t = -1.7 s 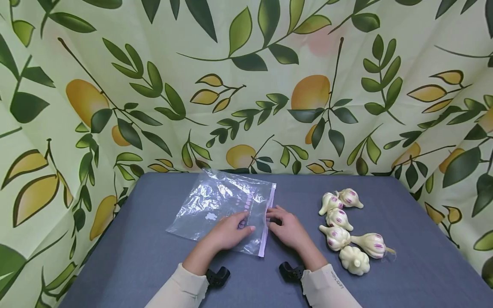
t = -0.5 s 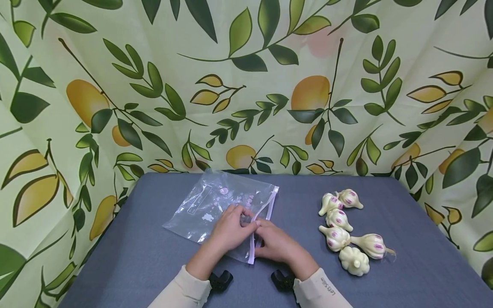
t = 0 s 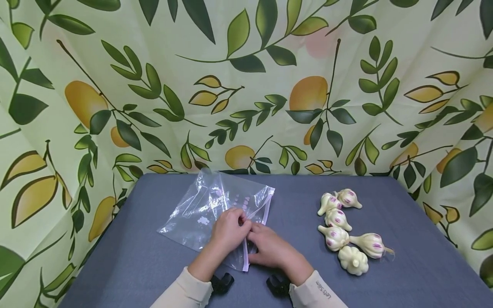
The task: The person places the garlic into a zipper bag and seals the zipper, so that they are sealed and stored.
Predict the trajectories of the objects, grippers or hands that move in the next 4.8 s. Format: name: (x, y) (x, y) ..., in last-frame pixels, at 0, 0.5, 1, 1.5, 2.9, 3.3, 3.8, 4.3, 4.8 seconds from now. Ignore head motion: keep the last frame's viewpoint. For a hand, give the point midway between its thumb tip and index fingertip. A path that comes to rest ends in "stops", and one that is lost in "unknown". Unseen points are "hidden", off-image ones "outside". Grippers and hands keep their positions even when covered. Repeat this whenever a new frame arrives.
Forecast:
white garlic bulb with purple streaks: (337, 219) (337, 219) (337, 219) hidden (310, 217) (304, 220) (288, 219) stops
right hand: (245, 247) (261, 227) (274, 214) (326, 196) (312, 218) (306, 220) (287, 220) stops

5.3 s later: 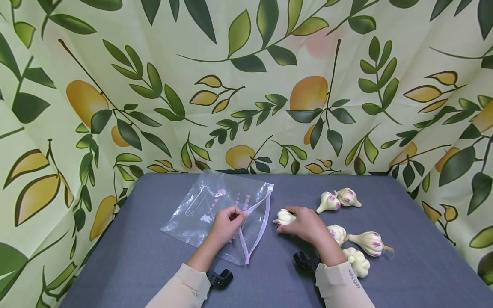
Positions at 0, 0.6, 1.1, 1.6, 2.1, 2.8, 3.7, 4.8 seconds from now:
clear plastic zipper bag: (219, 214) (218, 214) (220, 216) (222, 221) (225, 228) (234, 216) stops
white garlic bulb with purple streaks: (286, 218) (289, 211) (270, 218) (265, 223) (263, 223) (266, 211) (265, 208) (234, 208)
left hand: (247, 220) (247, 219) (250, 220) (257, 224) (263, 230) (265, 234) stops
right hand: (284, 221) (286, 212) (267, 219) (261, 228) (261, 231) (268, 213) (271, 207) (254, 232)

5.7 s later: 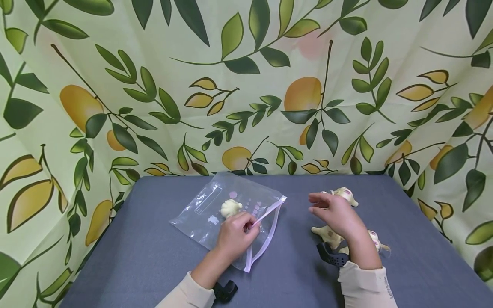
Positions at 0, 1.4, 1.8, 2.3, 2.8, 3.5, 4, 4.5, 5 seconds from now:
white garlic bulb with purple streaks: hidden (309, 208) (306, 210) (300, 215) (296, 218) (292, 219) (291, 220) (290, 219) (295, 218)
right hand: (312, 206) (312, 209) (306, 211) (305, 215) (300, 219) (296, 217) (294, 220) (294, 222) (299, 220)

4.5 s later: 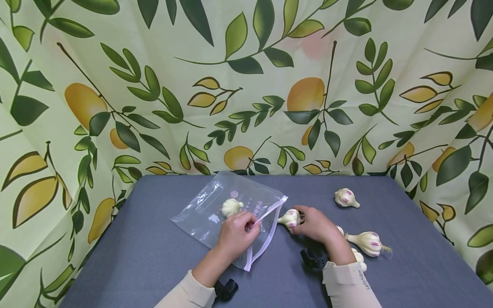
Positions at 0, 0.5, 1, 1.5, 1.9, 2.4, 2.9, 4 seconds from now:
white garlic bulb with purple streaks: (291, 219) (297, 218) (290, 219) (286, 221) (281, 223) (266, 225) (262, 221) (236, 215)
left hand: (259, 229) (260, 228) (260, 227) (260, 221) stops
right hand: (296, 222) (300, 221) (295, 221) (290, 223) (285, 226) (269, 230) (263, 226) (253, 228)

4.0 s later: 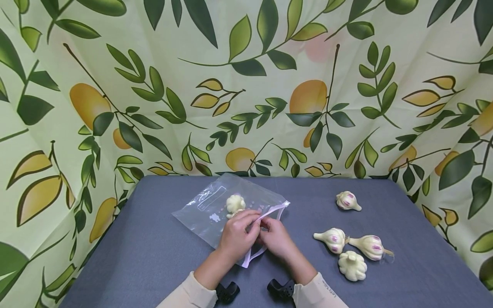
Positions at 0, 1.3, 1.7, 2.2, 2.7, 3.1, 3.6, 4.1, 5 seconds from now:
white garlic bulb with purple streaks: (237, 216) (227, 214) stops
white garlic bulb with purple streaks: (333, 240) (333, 240) (333, 240) (333, 240) (332, 240) (325, 238) (318, 236) (316, 235) (315, 223)
right hand: (254, 229) (262, 230) (324, 218) (352, 227) (341, 236) (329, 238) (321, 237) (322, 236) (320, 224)

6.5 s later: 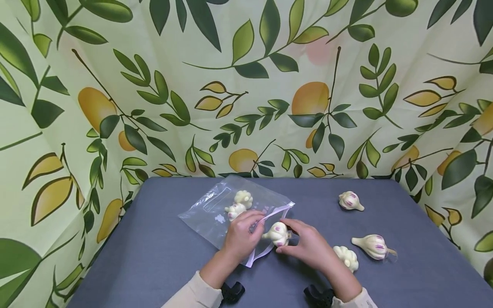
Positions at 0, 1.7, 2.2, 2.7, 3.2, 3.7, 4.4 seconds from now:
white garlic bulb with purple streaks: (278, 234) hidden hidden (222, 214) stops

